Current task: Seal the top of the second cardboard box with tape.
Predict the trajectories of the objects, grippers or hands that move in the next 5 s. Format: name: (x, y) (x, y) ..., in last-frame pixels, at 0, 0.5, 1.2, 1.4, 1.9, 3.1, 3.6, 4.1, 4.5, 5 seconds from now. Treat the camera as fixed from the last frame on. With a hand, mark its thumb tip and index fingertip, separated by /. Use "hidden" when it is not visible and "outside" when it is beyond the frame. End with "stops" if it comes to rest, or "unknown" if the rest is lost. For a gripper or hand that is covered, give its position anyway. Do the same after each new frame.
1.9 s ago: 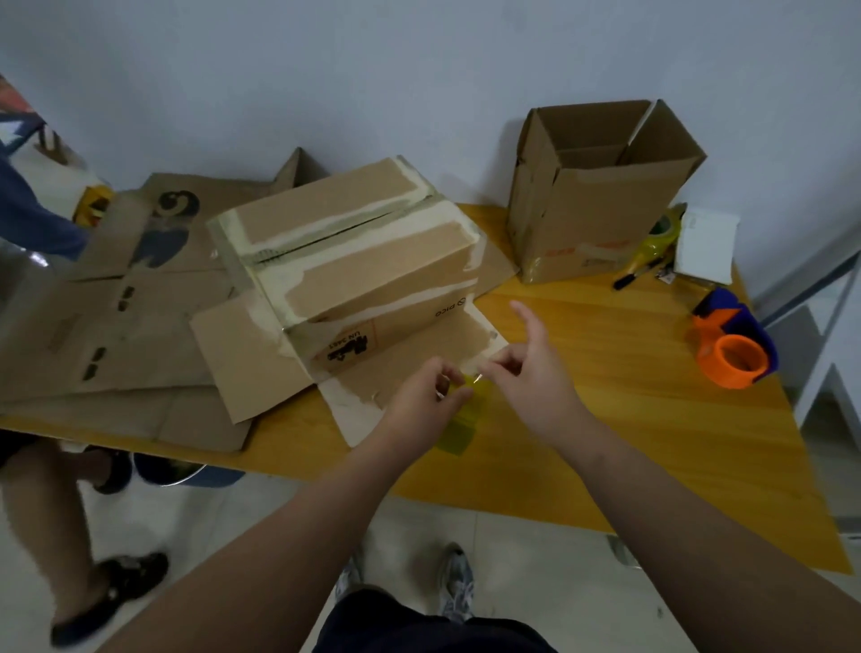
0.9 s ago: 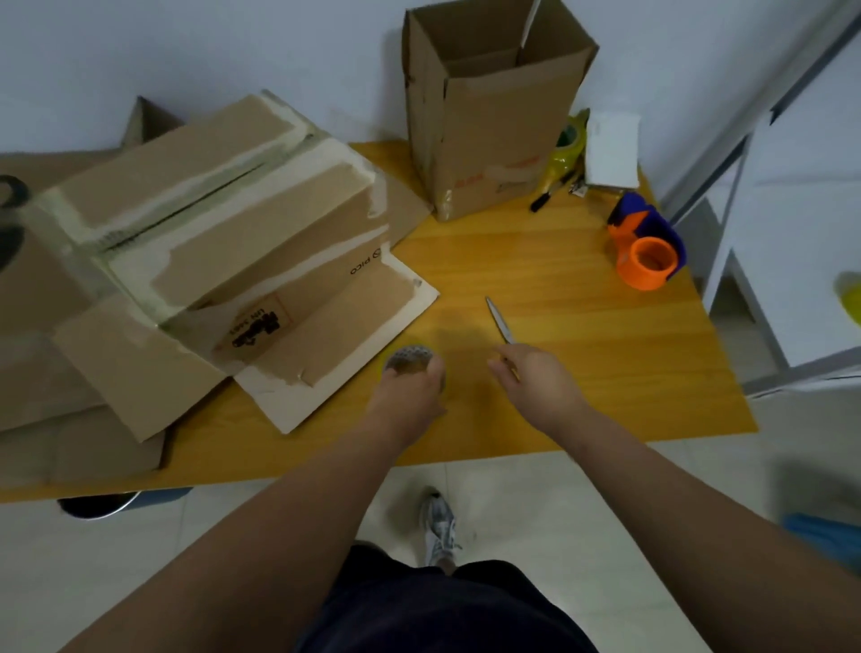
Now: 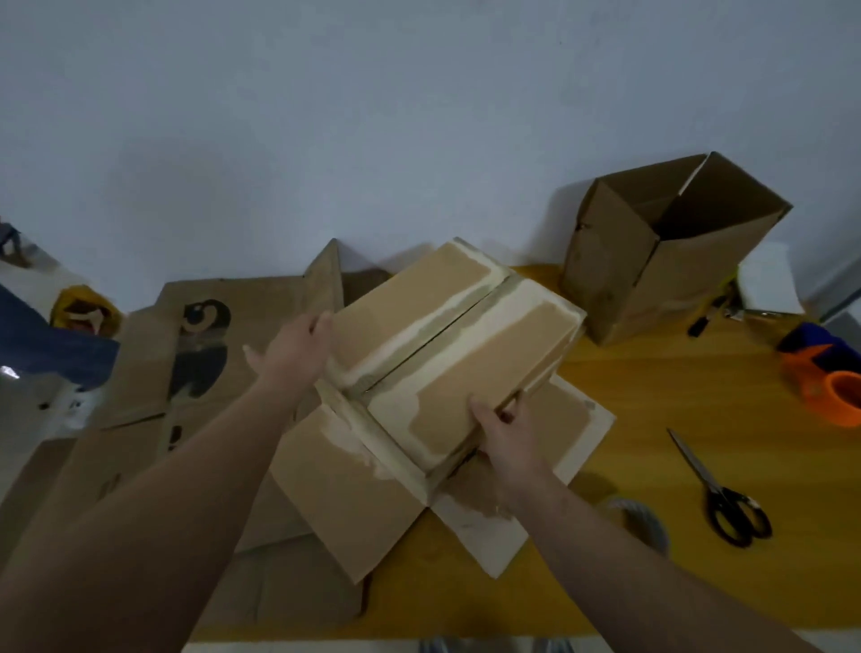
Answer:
taped cardboard box: (444, 370) (478, 395) (499, 400) (500, 401) (498, 404) (466, 394) (467, 397) (480, 384) (483, 379) (484, 379)
left hand: (325, 313)/(321, 326) (404, 418)/(385, 411) (555, 477)/(558, 416) (547, 471)/(557, 412) (545, 473)/(553, 413) (421, 485)/(420, 419) (453, 467)/(433, 401) (485, 462)/(467, 412) (486, 459)/(468, 406) (569, 439)/(539, 374)
right hand: (474, 395)/(502, 379) (563, 372)/(559, 364) (585, 461)/(560, 431) (570, 459)/(570, 385) (584, 456)/(551, 412) (431, 457)/(447, 409) (497, 448)/(499, 406) (546, 438)/(532, 388) (570, 439)/(546, 392) (564, 373)/(556, 349)

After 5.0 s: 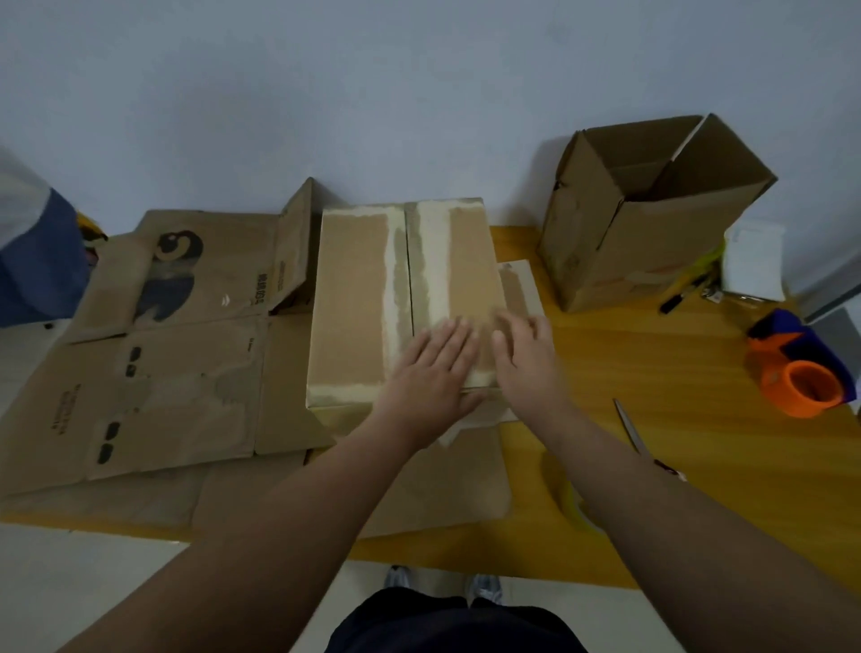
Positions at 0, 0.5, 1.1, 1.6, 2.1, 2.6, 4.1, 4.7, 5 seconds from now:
taped cardboard box: (406, 320) (411, 323) (419, 320) (426, 331) (439, 346) (439, 263) (411, 328) (433, 333) (432, 334)
yellow tape roll: (583, 501) (583, 501) (583, 501) (583, 501) (583, 501) (583, 501) hidden (595, 482) (541, 383)
left hand: (487, 390)/(475, 327) (405, 405)/(393, 356) (359, 400)/(342, 369) (330, 317)/(316, 281) (325, 211)/(317, 230) (122, 26)/(197, 78) (320, 363)/(298, 336) (414, 426)/(409, 400) (503, 385)/(456, 334)
right hand: (498, 327)/(498, 304) (495, 341)/(497, 304) (377, 392)/(391, 344) (462, 314)/(505, 290) (464, 218)/(487, 230) outside/(539, 21) (489, 367)/(495, 366) (575, 488)/(562, 479) (545, 439)/(513, 414)

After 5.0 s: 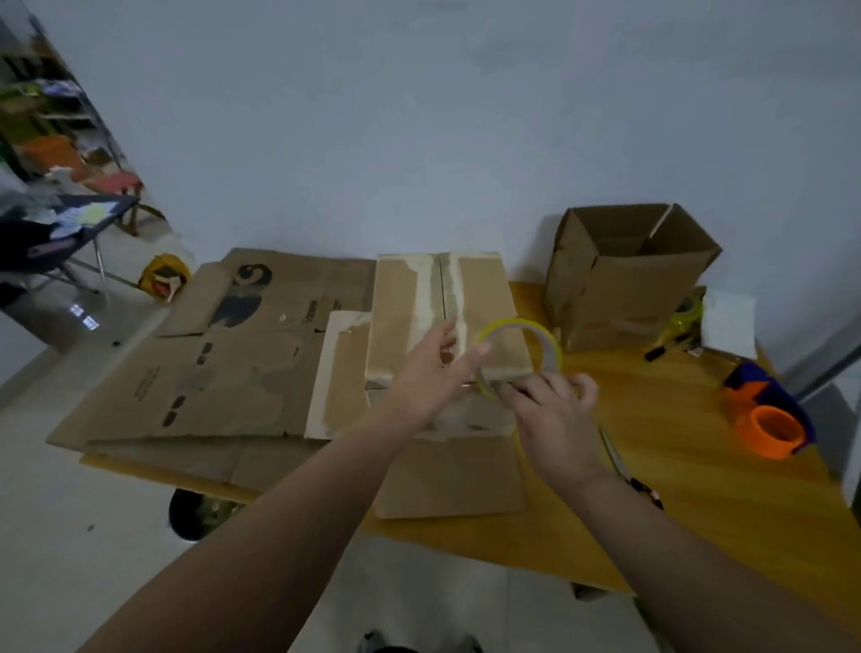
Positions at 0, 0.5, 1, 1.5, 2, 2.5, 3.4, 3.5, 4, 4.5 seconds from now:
yellow tape roll: (518, 359) (402, 327) (374, 323) (399, 343) (447, 375) (428, 373) (425, 382) (427, 383) (430, 386) (434, 387)
left hand: (486, 343)/(460, 320) (375, 334)/(389, 331) (339, 291)/(353, 299) (342, 329)/(349, 342) (312, 377)/(323, 384) (311, 376)/(323, 385) (363, 413)/(354, 427) (354, 404)/(343, 414) (327, 385)/(348, 375) (354, 412)/(356, 369)
right hand: (523, 414)/(498, 387) (401, 328)/(416, 312) (369, 338)/(382, 305) (403, 296)/(409, 329) (424, 351)/(425, 350) (414, 354)/(419, 360) (411, 358)/(417, 366) stops

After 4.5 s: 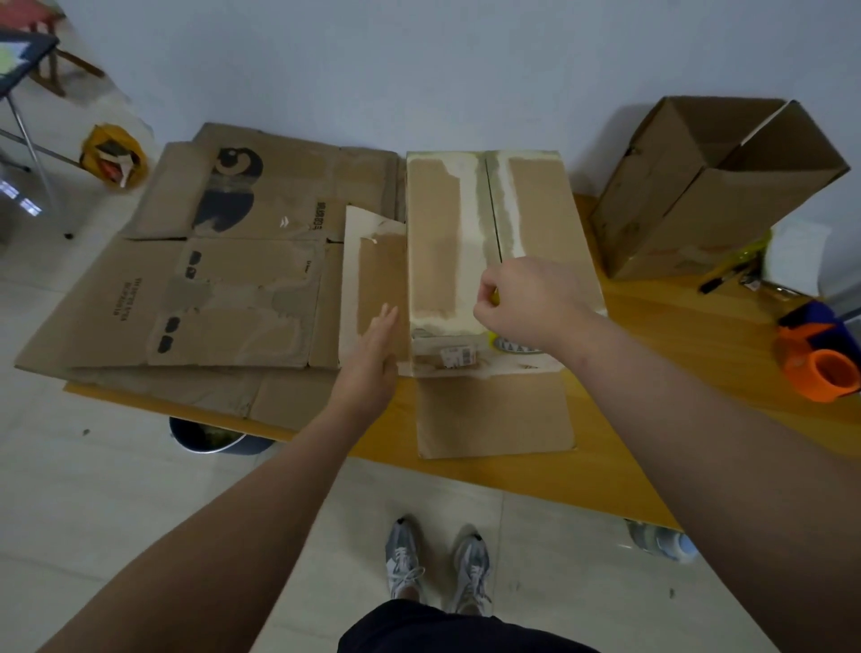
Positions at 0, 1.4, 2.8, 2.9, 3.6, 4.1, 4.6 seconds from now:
taped cardboard box: (496, 265) (496, 265) (496, 265) (496, 265) (496, 265) (501, 266) (521, 265)
yellow tape roll: (511, 333) (531, 312) (637, 318) (647, 309) (665, 338) (644, 345) (655, 387)
left hand: (399, 350)/(400, 300) (465, 371)/(436, 316) (560, 373)/(522, 305) (555, 371)/(518, 307) (573, 366)/(520, 306) (510, 357)/(474, 302) (473, 276)/(459, 262)
right hand: (482, 293)/(484, 305) (501, 287)/(543, 302) (618, 284)/(657, 308) (611, 269)/(673, 289) (599, 311)/(662, 309) (598, 305)/(606, 290) (622, 333)/(633, 370)

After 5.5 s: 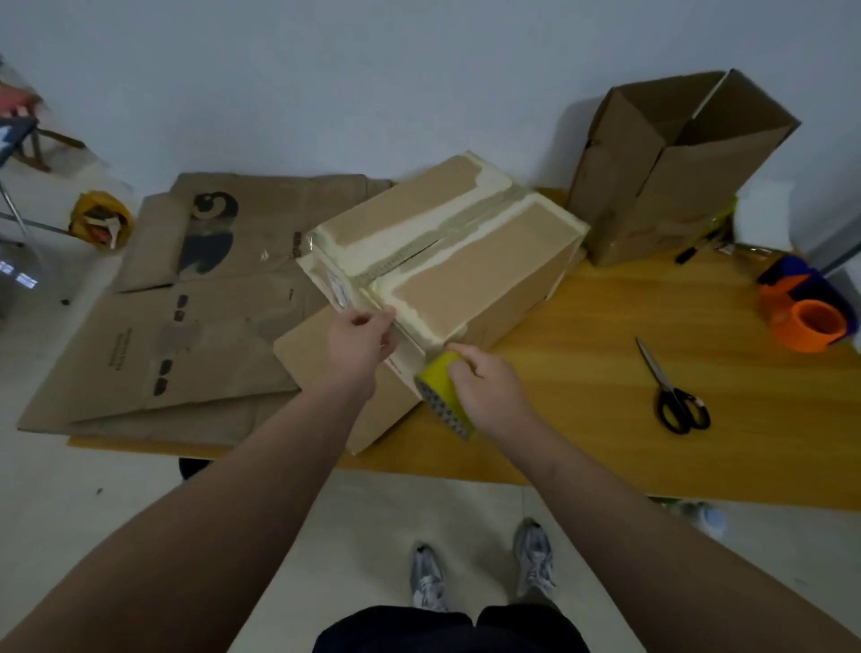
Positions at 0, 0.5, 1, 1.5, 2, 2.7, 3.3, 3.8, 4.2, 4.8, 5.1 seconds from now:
taped cardboard box: (441, 269) (444, 263) (462, 260) (460, 256) (459, 258) (492, 261) stops
yellow tape roll: (447, 393) (452, 407) (445, 414) (449, 410) (449, 410) (430, 403) (421, 427) (421, 416) (449, 399) (459, 408) (446, 415)
black-handled scissors: (671, 392) (671, 392) (671, 392) (671, 392) (671, 392) (671, 392) (671, 392) (671, 392) (671, 392) (613, 415) (576, 429)
left hand: (391, 309)/(384, 325) (438, 367)/(413, 379) (441, 384)/(406, 390) (436, 385)/(413, 386) (433, 375)/(396, 356) (423, 366)/(397, 355) (417, 387)/(394, 380) (422, 384)/(402, 378) (454, 386)/(424, 387) (451, 398)/(462, 426) (431, 396)/(397, 394)
right hand: (449, 353)/(444, 335) (447, 349)/(447, 329) (422, 360)/(395, 335) (426, 370)/(411, 335) (546, 254)/(571, 229) (514, 305)/(526, 244) (411, 359)/(395, 320) (412, 354)/(398, 309) (550, 376)/(540, 343) (634, 425)/(630, 417) (589, 444)/(563, 406)

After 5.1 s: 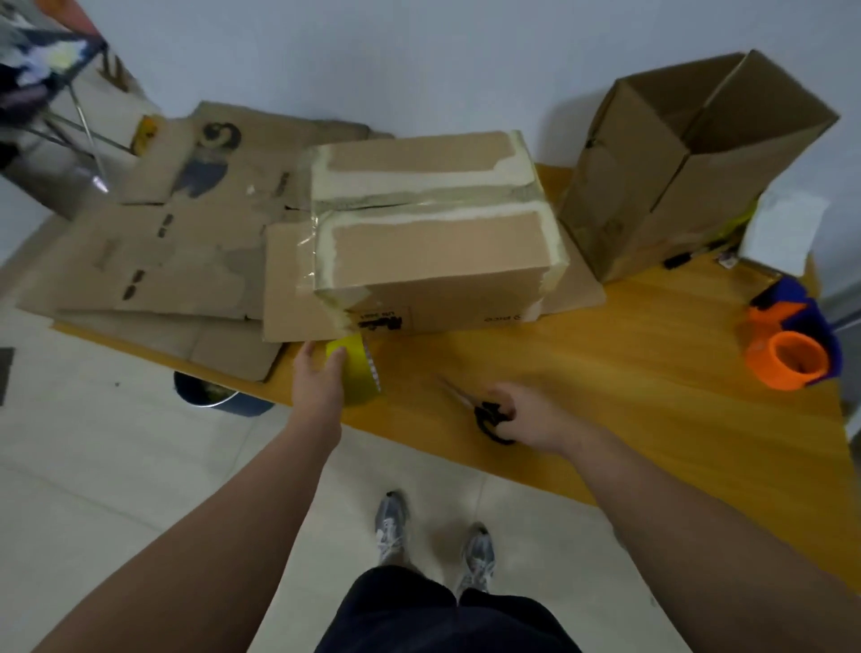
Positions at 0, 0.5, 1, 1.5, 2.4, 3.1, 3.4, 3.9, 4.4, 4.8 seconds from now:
yellow tape roll: (354, 368) (342, 374) (330, 373) (321, 375) (352, 393) (466, 404) (479, 406) (481, 408) (478, 396) (510, 375)
black-handled scissors: (480, 409) (396, 338) (360, 328) (326, 316) (396, 350) (635, 428) stops
left hand: (337, 344)/(314, 338) (324, 334)/(325, 340) (318, 332)/(323, 345) (316, 328)/(323, 337) (350, 347)/(351, 355) (471, 381)/(469, 366) (486, 385)/(479, 357) (496, 373)/(491, 367) (490, 367)/(486, 359) (515, 396)/(540, 367)
right hand: (491, 427)/(485, 387) (397, 365)/(418, 351) (373, 349)/(390, 337) (354, 342)/(365, 336) (415, 375)/(429, 351) (504, 369)/(514, 347) (482, 368)/(489, 379) (501, 348)/(500, 342) (496, 357)/(503, 365) (570, 390)/(577, 370)

